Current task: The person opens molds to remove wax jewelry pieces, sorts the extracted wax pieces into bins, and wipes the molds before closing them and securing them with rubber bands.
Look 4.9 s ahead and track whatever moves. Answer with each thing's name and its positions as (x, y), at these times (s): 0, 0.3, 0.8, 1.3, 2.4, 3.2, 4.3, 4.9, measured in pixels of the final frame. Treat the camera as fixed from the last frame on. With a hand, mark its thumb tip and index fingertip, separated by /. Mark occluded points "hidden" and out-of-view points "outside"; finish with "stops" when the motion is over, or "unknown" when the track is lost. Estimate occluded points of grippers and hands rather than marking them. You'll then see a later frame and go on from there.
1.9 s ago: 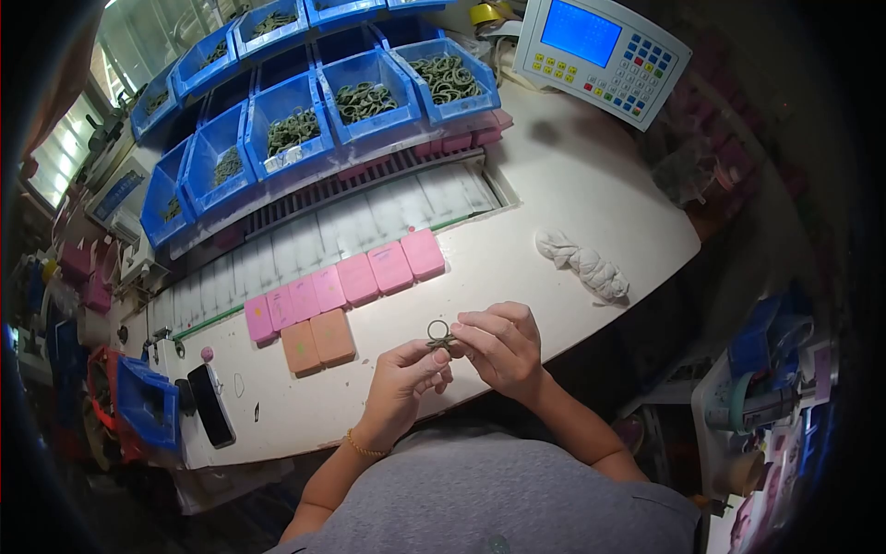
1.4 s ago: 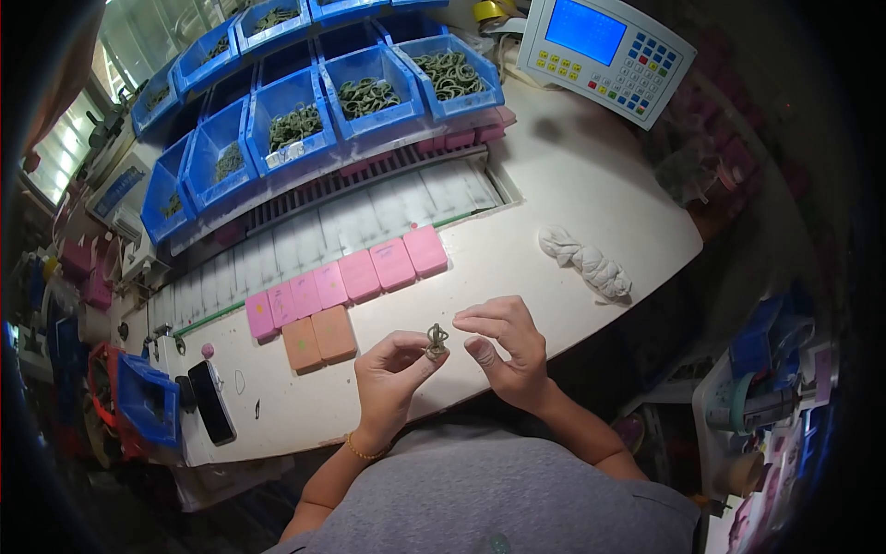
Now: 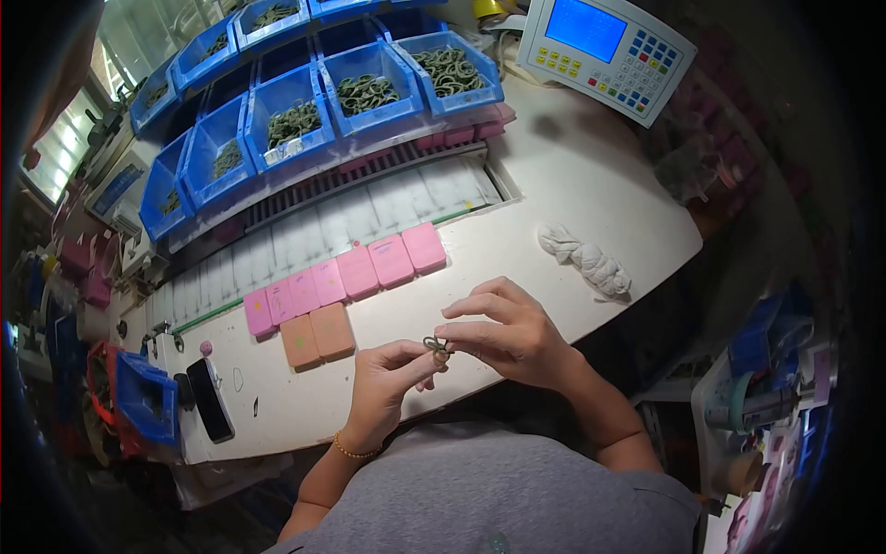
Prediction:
green wax ring cluster: (436, 345) (436, 338) (418, 323) (422, 341) (423, 337) (430, 343) (418, 362) (422, 344)
left hand: (435, 354)/(441, 356) (435, 351)/(439, 352) (415, 334)/(433, 325) (399, 341)/(403, 326) (408, 334)/(415, 330) (415, 341)/(422, 337) (396, 353)/(408, 354) (404, 341)/(407, 344)
right hand: (456, 347)/(441, 332) (477, 301)/(477, 292) (438, 345)/(440, 328) (443, 349)/(439, 339) (443, 348)/(438, 332) (450, 347)/(448, 343) (423, 434)/(409, 425) (434, 351)/(426, 343)

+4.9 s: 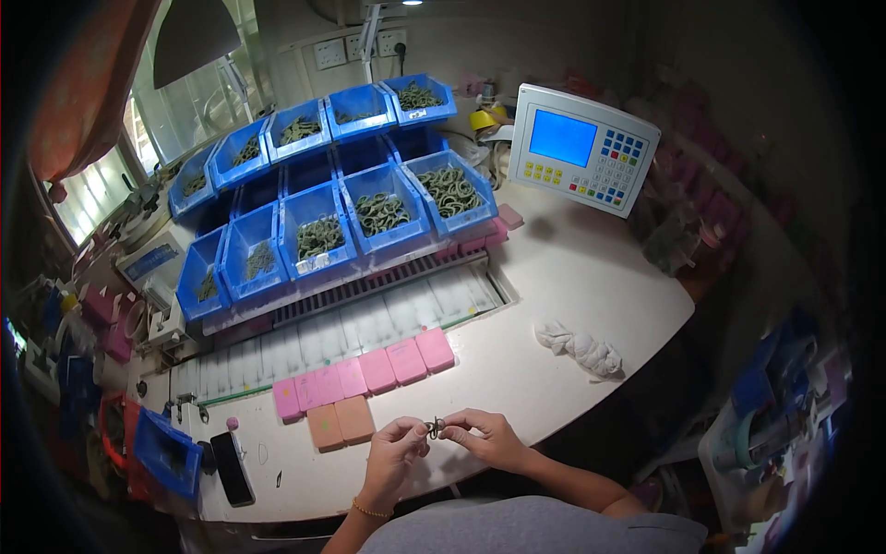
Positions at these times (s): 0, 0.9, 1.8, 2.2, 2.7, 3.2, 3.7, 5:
orange rubber mold: (354, 418) (354, 418) (401, 435) (425, 442) (419, 438) (438, 431) (443, 430) (424, 427)
green forked wax piece: hidden hidden hidden hidden (409, 440) (445, 433) (449, 432) (461, 403)
left hand: (419, 426)/(422, 429) (415, 416)/(423, 417) (409, 433)/(373, 412) (444, 454)/(419, 420) (415, 448)/(394, 422) (451, 443)/(440, 416) (444, 437)/(437, 413) (452, 453)/(392, 404)
right hand: (445, 434)/(438, 428) (409, 114)/(407, 118) (442, 420)/(436, 408) (429, 444)/(417, 418) (449, 424)/(441, 404) (454, 434)/(449, 419) (458, 425)/(456, 418) (471, 406)/(471, 392)

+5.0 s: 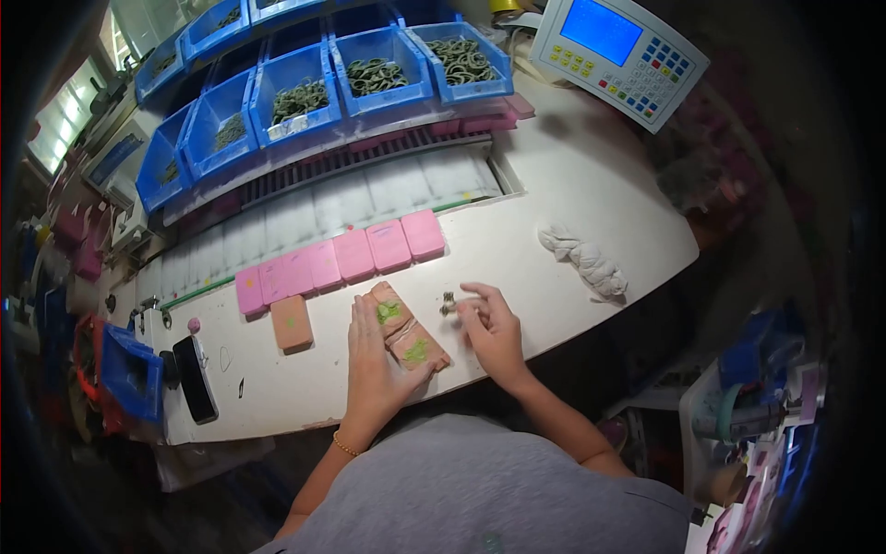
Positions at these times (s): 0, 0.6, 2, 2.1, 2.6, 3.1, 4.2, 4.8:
orange rubber mold: (404, 330) (394, 332) (358, 352) (367, 357) (285, 204) (192, 255) stops
green forked wax piece: (450, 302) (467, 279) (467, 279) (468, 281) (454, 297) (404, 309) (391, 321) (386, 323)
white twisted cloth: (584, 262) (434, 332) (558, 271) stops
left hand: (433, 363)/(368, 298) (431, 373)/(365, 303) (394, 355)/(378, 324) (401, 366)/(384, 325) (311, 208)/(286, 205) (421, 336)/(422, 315) (407, 336)/(412, 329) (383, 343)/(404, 355)
right hand: (461, 307)/(462, 290) (473, 356)/(443, 336) (471, 306)/(478, 273) (482, 305)/(485, 279) (471, 308)/(474, 303) (427, 329)/(438, 317) (419, 424)/(421, 418) (412, 419)/(415, 413)

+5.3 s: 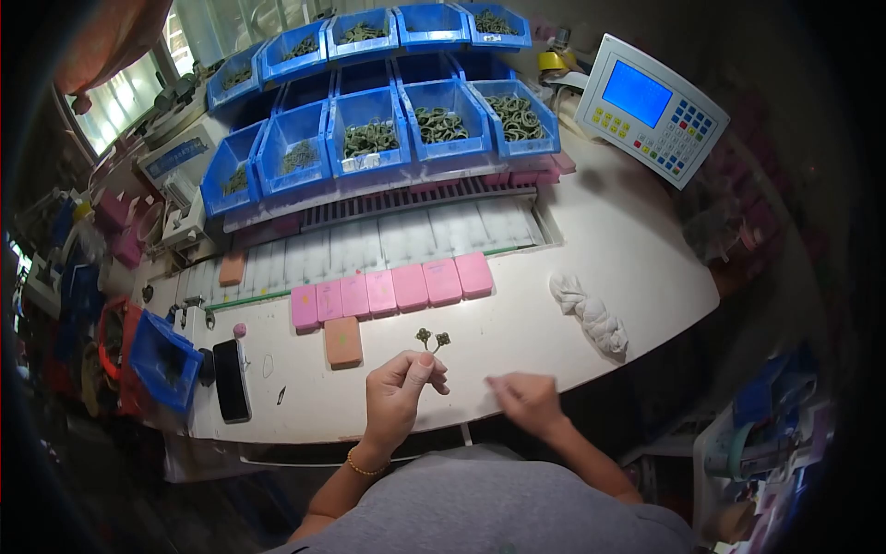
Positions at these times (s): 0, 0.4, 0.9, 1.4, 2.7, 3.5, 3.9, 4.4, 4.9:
orange rubber mold: (343, 341) (343, 341) (343, 341) (412, 359) (439, 404) (505, 345) (506, 350) (504, 357) (490, 349)
green forked wax piece: (433, 341) (401, 321) (303, 359) stops
left hand: (428, 357)/(441, 372) (399, 335)/(407, 349) (308, 365)/(305, 380) (421, 379)/(398, 345) (465, 405)/(445, 377) (497, 359)/(486, 324) (499, 354)/(487, 332) (487, 359)/(488, 350) (482, 350)/(482, 334)
right hand: (488, 382)/(502, 393) (520, 350)/(526, 359) (517, 350)/(522, 354) (469, 379)/(454, 367) (448, 412)/(449, 370) (538, 335)/(525, 332) (540, 349)/(537, 338) (536, 354)/(535, 345) (496, 110)/(485, 96)

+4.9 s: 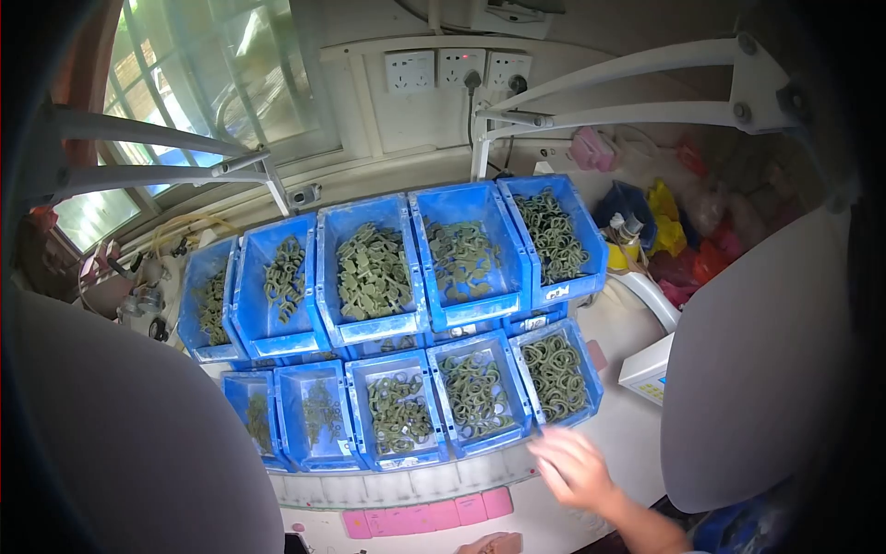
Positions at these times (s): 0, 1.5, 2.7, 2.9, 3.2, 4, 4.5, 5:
orange rubber mold: (504, 543) (503, 546) (499, 547) (483, 550) outside outside outside outside
left hand: (498, 550)/(499, 530) outside/(500, 533) outside/(493, 538) outside/(480, 547) outside outside outside outside
right hand: (543, 460)/(536, 449) (474, 278)/(465, 268) (514, 490)/(506, 469) outside outside outside outside outside

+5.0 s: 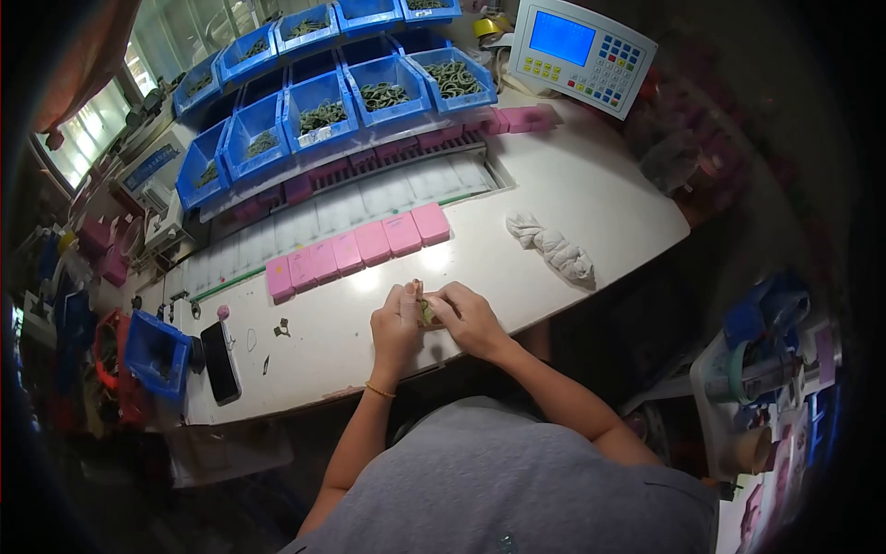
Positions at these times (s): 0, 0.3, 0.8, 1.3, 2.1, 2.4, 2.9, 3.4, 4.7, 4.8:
orange rubber mold: (425, 310) (425, 293) (407, 274) (394, 276) (388, 283) (394, 288) (377, 306) (291, 252) (234, 224) (234, 224)
green forked wax piece: (422, 307) (424, 311) (434, 291) (448, 263) (448, 263) (448, 263) (448, 263) (445, 277) (402, 305) (403, 308)
white twisted cloth: (551, 247) (551, 247) (551, 247) (527, 251) (525, 259) stops
left hand: (408, 285)/(416, 306) (408, 285)/(414, 306) (426, 321)/(385, 283) (432, 340)/(370, 272) (425, 328)/(360, 278) (409, 326)/(395, 300) (399, 345)/(382, 313) (314, 268)/(295, 260) (412, 317)/(421, 309) (414, 318)/(426, 315)
right hand: (435, 301)/(436, 303) (431, 298)/(435, 306) (447, 292)/(440, 311) (530, 263)/(513, 231) (462, 313)/(439, 271) (414, 321)/(405, 290) (468, 283)/(470, 262) (459, 285)/(462, 282) (418, 331)/(420, 327) (422, 325)/(418, 343)

